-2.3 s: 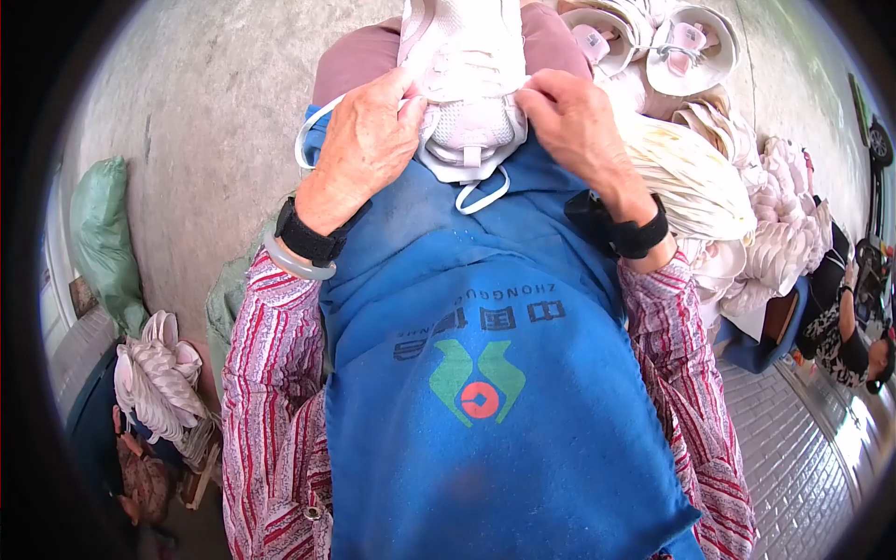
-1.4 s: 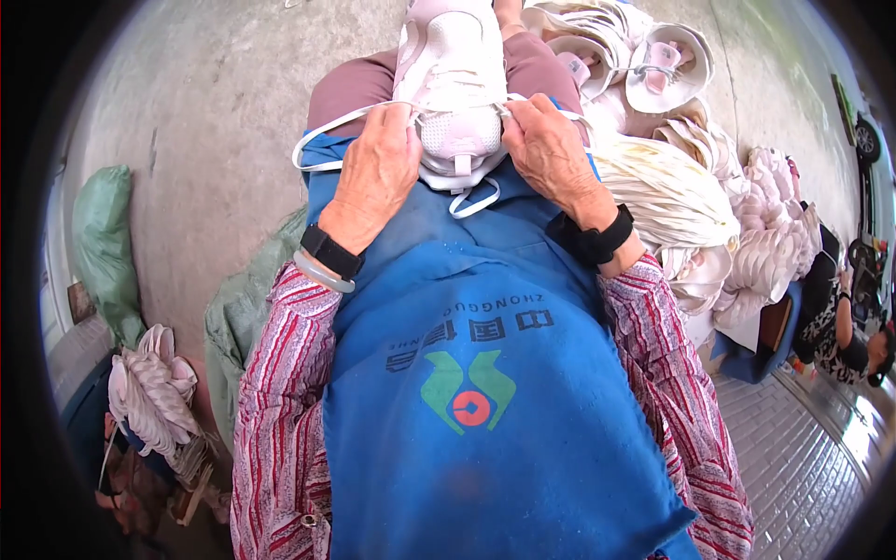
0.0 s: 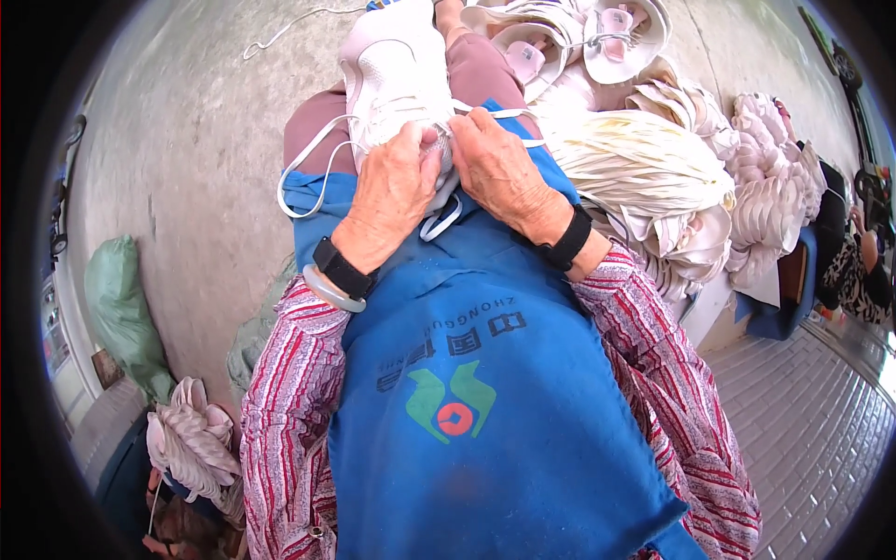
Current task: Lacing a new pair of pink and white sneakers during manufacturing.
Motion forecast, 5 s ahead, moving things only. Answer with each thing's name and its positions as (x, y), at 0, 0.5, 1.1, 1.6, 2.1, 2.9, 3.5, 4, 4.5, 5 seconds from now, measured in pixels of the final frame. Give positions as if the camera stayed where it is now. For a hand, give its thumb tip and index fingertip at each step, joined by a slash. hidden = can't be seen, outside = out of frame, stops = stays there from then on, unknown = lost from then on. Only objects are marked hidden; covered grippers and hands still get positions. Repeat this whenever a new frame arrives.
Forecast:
left hand: (435, 149)/(430, 137) (446, 141)/(434, 127) (444, 135)/(436, 122) (401, 170)/(397, 174) (447, 148)/(434, 142) (366, 220)/(368, 244) (385, 174)/(375, 136) (379, 176)/(373, 152) (376, 174)/(369, 151) (353, 120)/(348, 116)
right hand: (458, 147)/(460, 134) (459, 131)/(455, 119) (457, 128)/(453, 126) (455, 144)/(461, 129) (460, 144)/(462, 132) (447, 164)/(441, 134) (415, 167)/(415, 161) (390, 163)/(393, 153) (439, 211)/(442, 203) (399, 165)/(391, 154)

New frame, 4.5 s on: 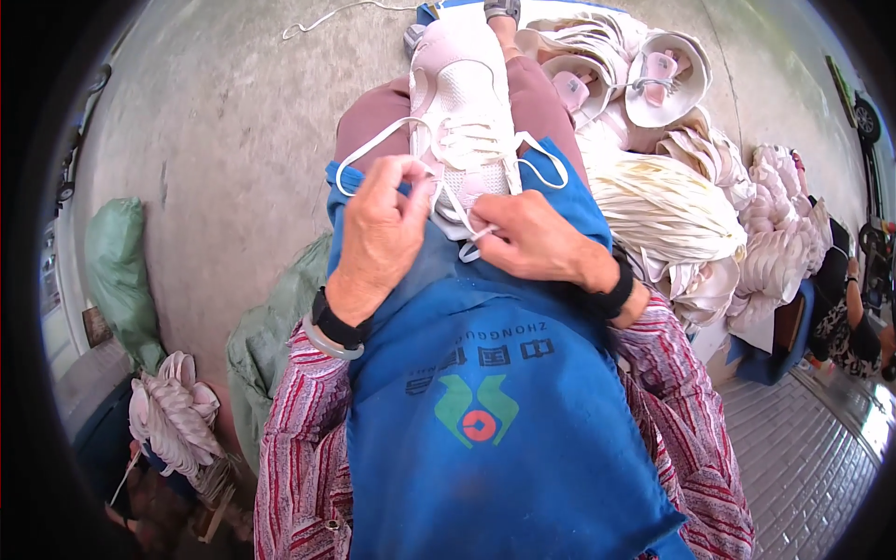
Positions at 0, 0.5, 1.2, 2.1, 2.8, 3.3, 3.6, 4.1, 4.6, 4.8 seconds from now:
pink and white sneaker upper: (463, 120) (470, 117) (474, 101) (493, 125) (482, 137) (473, 146) (474, 141) (460, 124) (458, 134) (466, 132)
white flat shoelace: (462, 151) (465, 142) (517, 158) (509, 151) (497, 152) (489, 159) (475, 148) (446, 136) (471, 148) (478, 146)
left hand: (426, 192)/(422, 168) (407, 132)/(402, 126) (517, 147)/(493, 149) (500, 114)/(488, 114) (531, 112)/(517, 111) (521, 112)/(499, 109) (513, 88)/(490, 89) (485, 68)/(468, 82) (500, 91)/(478, 95) (505, 86)/(483, 92)
right hand: (486, 240)/(488, 232) (461, 193)/(454, 180) (531, 302)/(526, 307) (543, 300)/(542, 301) (543, 266)/(539, 278) (534, 306)/(536, 319) (478, 253)/(478, 238) (452, 221)/(446, 200) (537, 252)/(516, 256) (523, 242)/(503, 242)

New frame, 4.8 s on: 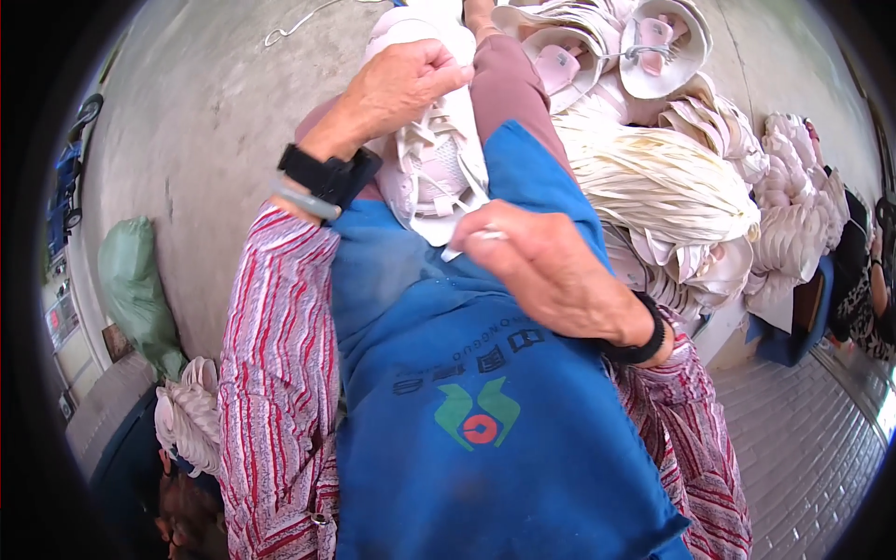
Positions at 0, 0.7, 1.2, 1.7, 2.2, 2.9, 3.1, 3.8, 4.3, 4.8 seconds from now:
pink and white sneaker upper: (431, 126) (416, 110) (416, 112) (417, 119) (420, 124) (428, 134) (392, 148) (419, 132) stops
white flat shoelace: (434, 143) (425, 140) (405, 142) (406, 149) (409, 142) (412, 153) (395, 158) (421, 148) (426, 150) (420, 154)
left hand: (465, 72)/(446, 81) (415, 199)/(388, 196) (393, 188)/(381, 170) (386, 161)/(377, 163) (387, 99)/(396, 97) (415, 98)/(416, 94) (366, 115)/(368, 122) (452, 236)/(448, 238) (427, 241)/(421, 257) (433, 263)/(409, 275)
right hand: (478, 245)/(463, 245) (423, 290)/(404, 272) (416, 288)/(409, 270) (372, 344)/(379, 329) (442, 276)/(439, 279) (406, 301)/(410, 287) (353, 335)/(389, 319) (371, 360)/(379, 343) (473, 196)/(484, 169) (457, 151)/(459, 126)

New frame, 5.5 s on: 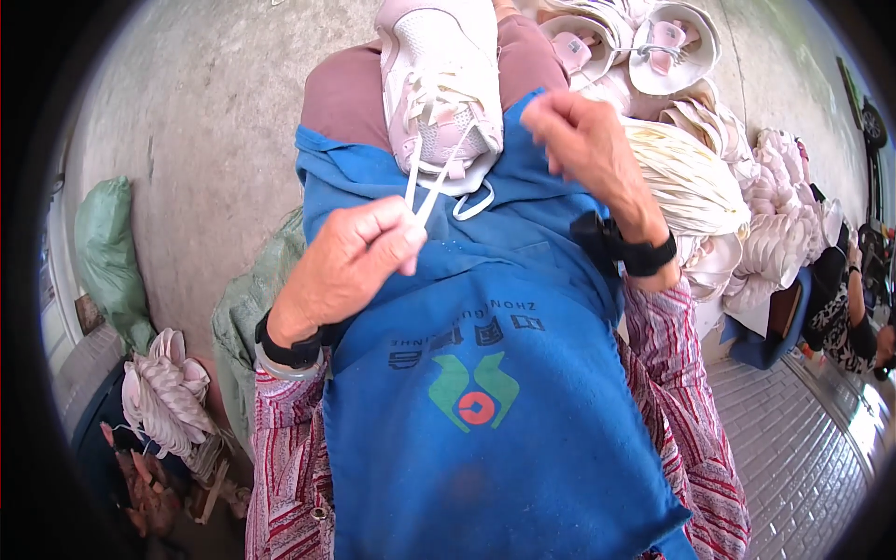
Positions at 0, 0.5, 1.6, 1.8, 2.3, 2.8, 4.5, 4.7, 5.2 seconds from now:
left hand: (415, 228)/(404, 253) (451, 272)/(443, 286) (342, 215)/(350, 229) (345, 228)/(351, 240) (341, 213)/(344, 218) (330, 213)/(328, 221) (379, 169)/(385, 152) (373, 178)/(379, 166) (369, 189)/(372, 177)
right hand: (523, 118)/(523, 124) (458, 198)/(439, 214) (563, 153)/(566, 164) (569, 164)/(566, 175) (580, 159)/(574, 175) (600, 132)/(579, 134) (546, 183)/(526, 182) (557, 171)/(541, 161) (565, 202)/(551, 192)

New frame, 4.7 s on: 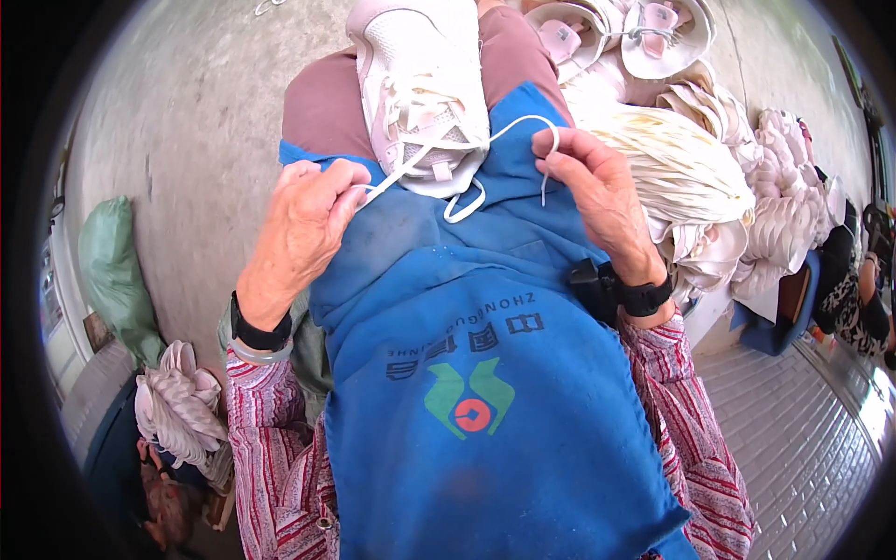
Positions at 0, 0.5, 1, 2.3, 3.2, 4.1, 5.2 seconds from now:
white flat shoelace: (427, 123) (430, 122) (427, 114) (426, 115) (429, 112) (424, 118) (424, 92)
left hand: (356, 188)/(361, 175) (348, 201)/(351, 189) (337, 165)/(339, 157) (370, 150)/(373, 149) (382, 145)/(384, 146) (407, 178)/(383, 152) (381, 141)/(366, 135)
right hand: (544, 165)/(528, 156) (556, 197)/(540, 187) (610, 82)/(603, 71) (506, 124)/(510, 124) (477, 136)/(480, 134) (482, 161)/(501, 135) (487, 124)/(485, 110)

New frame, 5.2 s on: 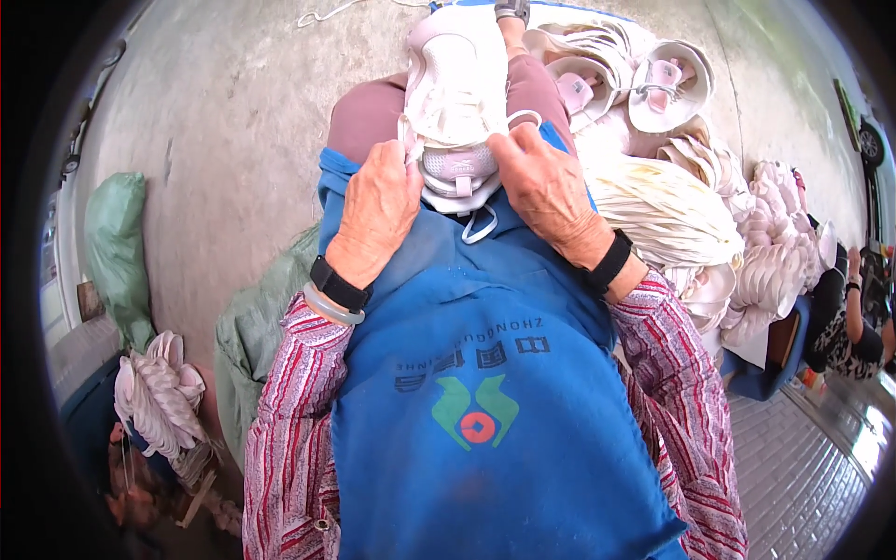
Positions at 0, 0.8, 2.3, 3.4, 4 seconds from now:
left hand: (412, 164)/(399, 157) (410, 157)/(400, 147) (406, 159)/(406, 151) (419, 149)/(415, 127) (424, 145)/(420, 134)
right hand: (508, 162)/(507, 149) (468, 133)/(473, 117) (429, 165)/(433, 172) (472, 151)/(478, 160) (458, 157)/(469, 153)

